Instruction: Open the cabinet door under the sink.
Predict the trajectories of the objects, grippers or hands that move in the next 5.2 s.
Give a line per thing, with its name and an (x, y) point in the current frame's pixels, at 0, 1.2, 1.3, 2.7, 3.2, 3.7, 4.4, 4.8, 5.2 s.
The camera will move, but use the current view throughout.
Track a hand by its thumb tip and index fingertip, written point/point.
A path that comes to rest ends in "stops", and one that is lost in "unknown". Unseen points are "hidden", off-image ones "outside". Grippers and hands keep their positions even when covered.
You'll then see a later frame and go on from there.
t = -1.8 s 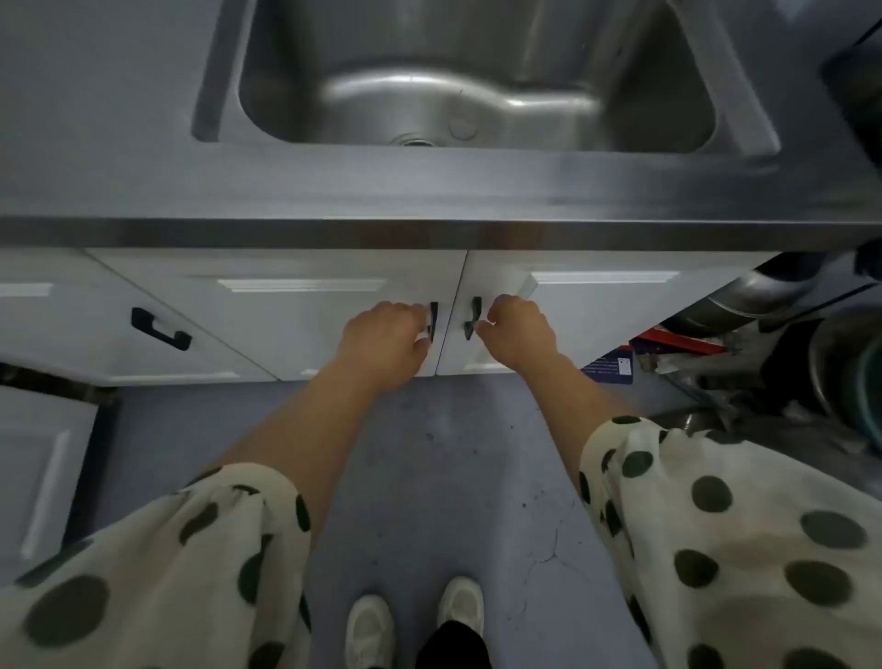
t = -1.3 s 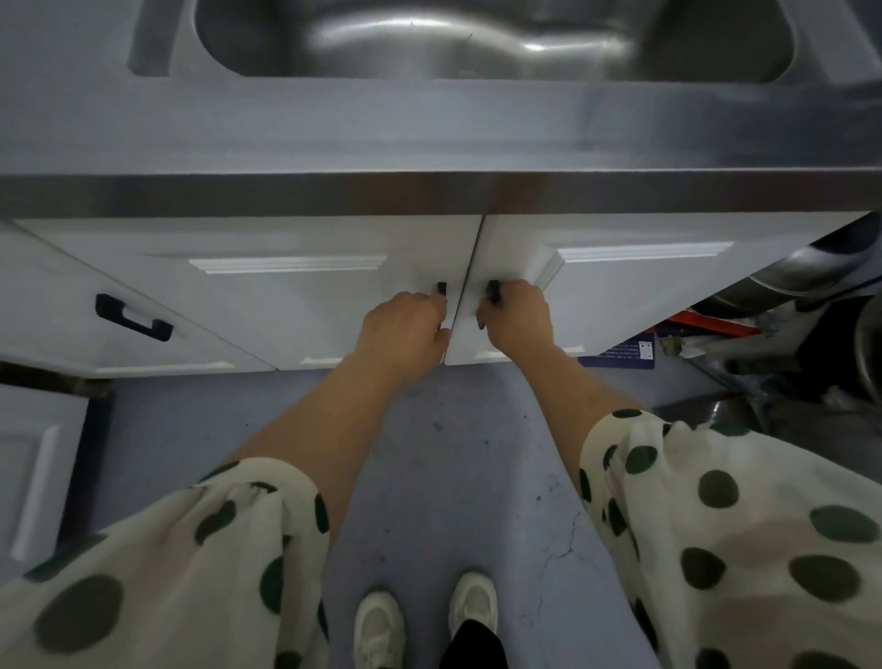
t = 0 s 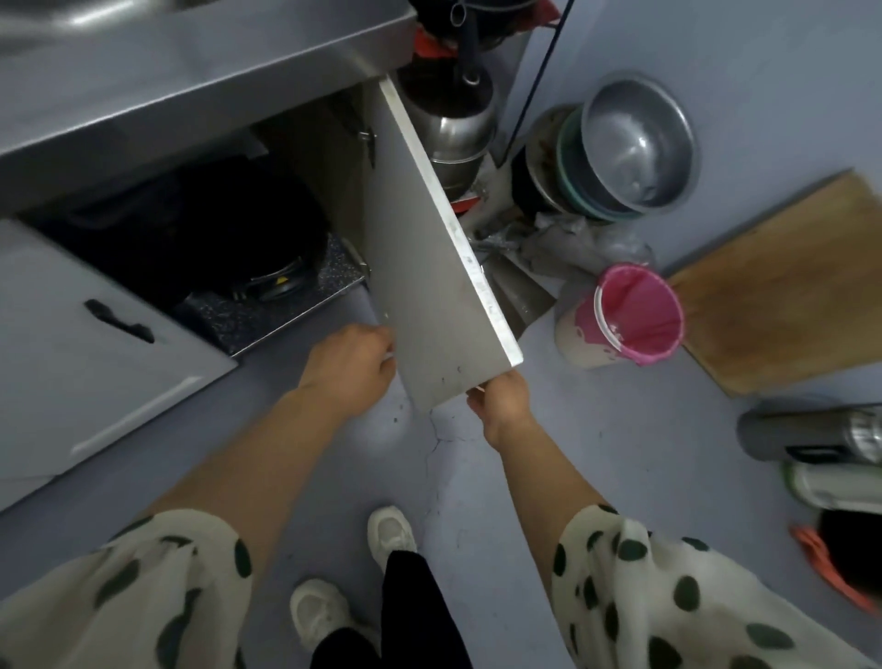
white cabinet door: (427, 262) (325, 247) stops
white cabinet door: (83, 352) (83, 352) (83, 352) (14, 392) outside outside outside (121, 412) (121, 412)
left hand: (390, 353)/(385, 347) (324, 318)/(317, 314) (298, 317)/(290, 313) (156, 328)/(142, 350) (165, 476)/(150, 493) outside outside outside (59, 406)/(95, 412)
right hand: (481, 374)/(473, 356) (513, 316)/(494, 325) (485, 302)/(463, 310) (240, 242)/(231, 252) (187, 381)/(175, 389) (32, 592)/(9, 615) outside (40, 473)/(24, 486) (209, 300)/(202, 302)

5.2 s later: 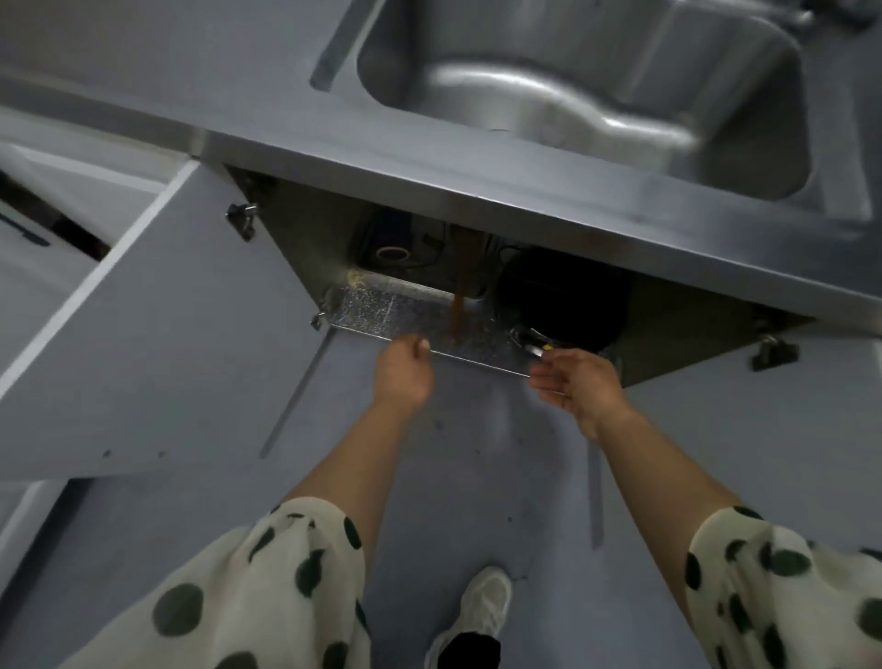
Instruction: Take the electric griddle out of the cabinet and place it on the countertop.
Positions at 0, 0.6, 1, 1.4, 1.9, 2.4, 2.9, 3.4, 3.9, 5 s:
left hand: (422, 341)/(426, 357) (493, 340)/(502, 344) (536, 336)/(542, 329) (548, 339)/(550, 334) (540, 325)/(544, 321) (532, 300)/(536, 291) (549, 281)/(544, 284) (539, 293)/(526, 282) (512, 307)/(510, 296) (505, 314)/(498, 298)
right hand: (552, 358)/(543, 352) (596, 350)/(588, 347) (605, 337)/(597, 333) (611, 324)/(604, 319) (594, 318)/(599, 310) (593, 315)/(592, 303) (574, 323)/(575, 310) (572, 331)/(572, 324) (578, 341)/(595, 340) (572, 357)/(569, 349)

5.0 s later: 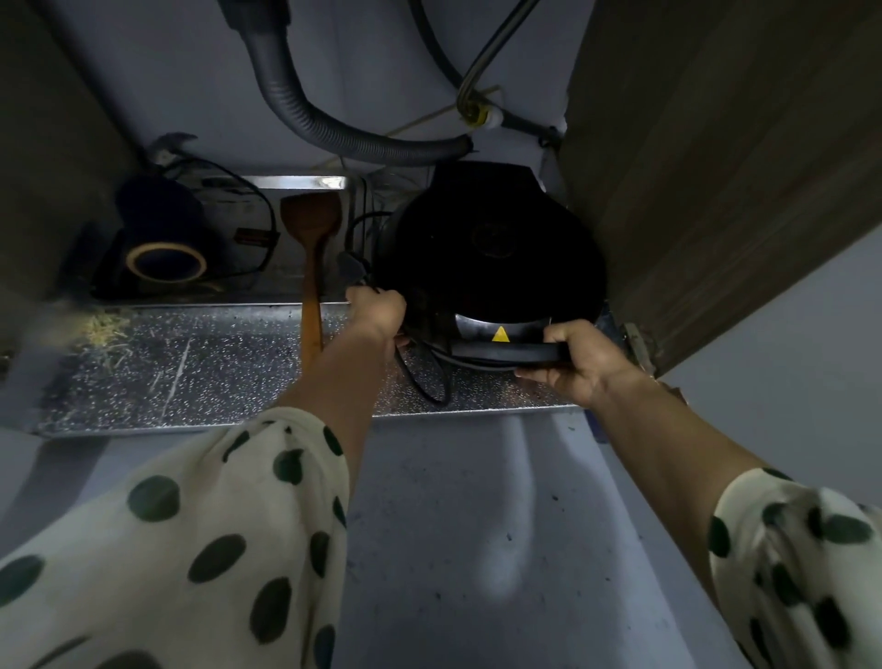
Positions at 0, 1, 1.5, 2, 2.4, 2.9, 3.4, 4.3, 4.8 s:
black electric griddle: (493, 269) (594, 185) hidden hidden hidden hidden hidden hidden hidden
left hand: (395, 310)/(376, 290) (66, 410)/(160, 309) unknown

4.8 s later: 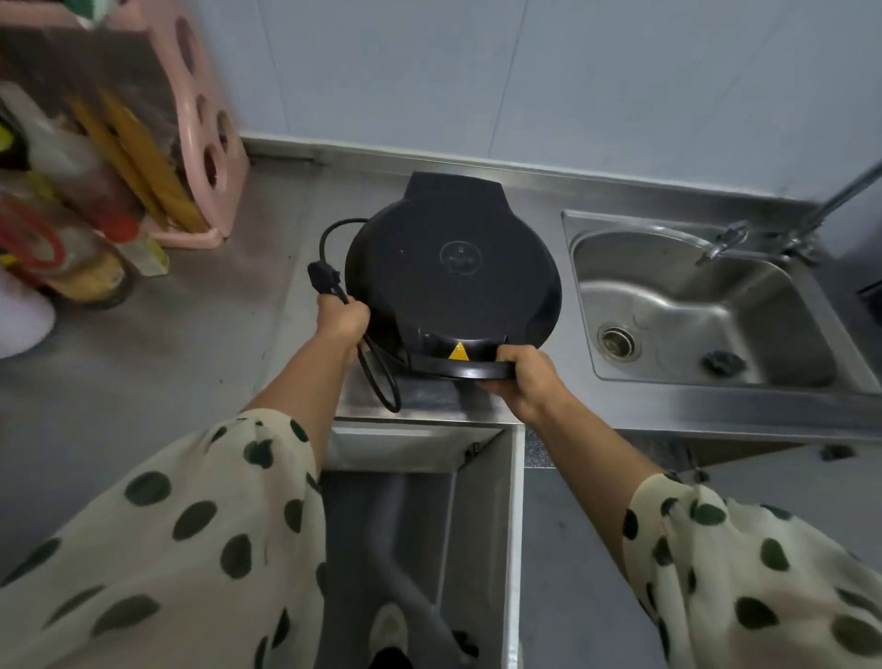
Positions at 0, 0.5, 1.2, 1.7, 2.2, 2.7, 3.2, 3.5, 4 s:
left hand: (359, 315)/(346, 297) (365, 316)/(353, 299) (364, 308)/(344, 291) (332, 295)/(318, 282) (325, 323)/(312, 307) (334, 330)/(307, 303) (334, 305)/(329, 301) (386, 311)/(386, 314) (588, 370)/(580, 369)
right hand: (494, 362)/(486, 351) (489, 361)/(483, 349) (493, 352)/(497, 344) (490, 264)/(489, 249) (458, 270)/(451, 266) (459, 276)/(452, 272) (491, 280)/(480, 279) (557, 308)/(540, 308) (725, 381)/(703, 382)

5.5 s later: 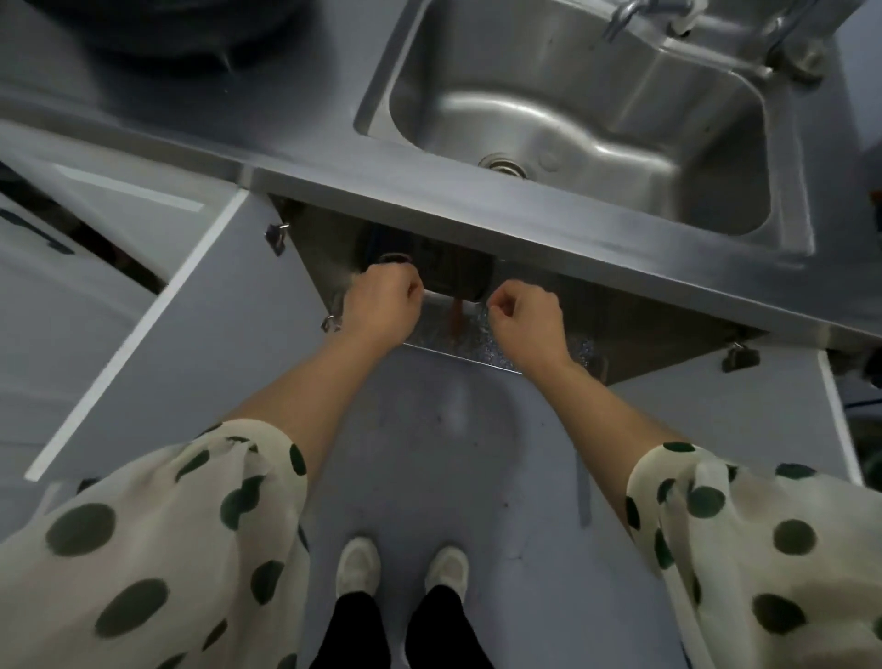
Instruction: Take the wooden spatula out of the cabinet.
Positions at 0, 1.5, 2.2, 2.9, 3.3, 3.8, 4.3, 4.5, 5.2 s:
white cabinet door: (193, 345) (193, 345) (193, 345) (193, 345) (193, 345) (226, 339) (268, 350) (297, 342) (368, 311)
wooden spatula: (458, 303) (455, 292) (455, 299) (416, 345) (337, 373) (310, 395) (397, 414) (434, 418) (539, 408)
left hand: (415, 283)/(417, 287) (426, 324)/(430, 326) (424, 321)/(429, 323) (357, 326)/(361, 330) (169, 340)/(185, 341) (135, 376)/(162, 373) (233, 379)/(225, 358) (286, 383)/(289, 373) (427, 320)/(409, 303)
right hand: (498, 307)/(487, 309) (458, 313)/(454, 315) (461, 312)/(454, 314) (424, 357)/(417, 354) (352, 378)/(343, 375) (331, 393)/(317, 394) (410, 413)/(401, 415) (446, 418)/(437, 420) (539, 415)/(533, 414)

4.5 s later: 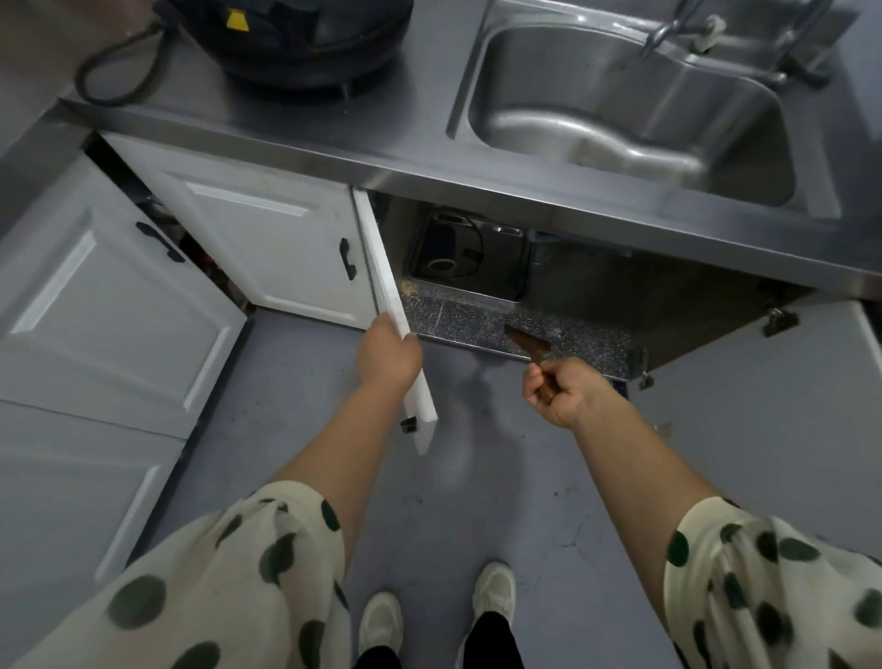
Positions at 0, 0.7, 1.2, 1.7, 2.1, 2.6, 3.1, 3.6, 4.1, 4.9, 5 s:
white cabinet door: (772, 414) (772, 414) (772, 414) (772, 414) (772, 414) (772, 414) (772, 414) (772, 414) outside (860, 438) (842, 429)
white cabinet door: (393, 317) (423, 296) (424, 285) stops
wooden spatula: (535, 359) (614, 354) (627, 337) (633, 322) (635, 321) (640, 338) (732, 393) outside outside outside outside
left hand: (409, 334)/(406, 330) (518, 283)/(497, 274) (546, 256)/(529, 246) (554, 246)/(527, 228) (555, 248)/(532, 216) (558, 260)/(552, 245) (653, 326)/(648, 305) outside outside (877, 498)/(857, 491) (839, 485)/(824, 476)
right hand: (537, 368)/(532, 366) (615, 368)/(612, 363) (629, 351)/(627, 348) (634, 336)/(630, 333) (635, 335)/(632, 333) (638, 355)/(636, 350) (723, 407)/(729, 405) outside outside outside outside

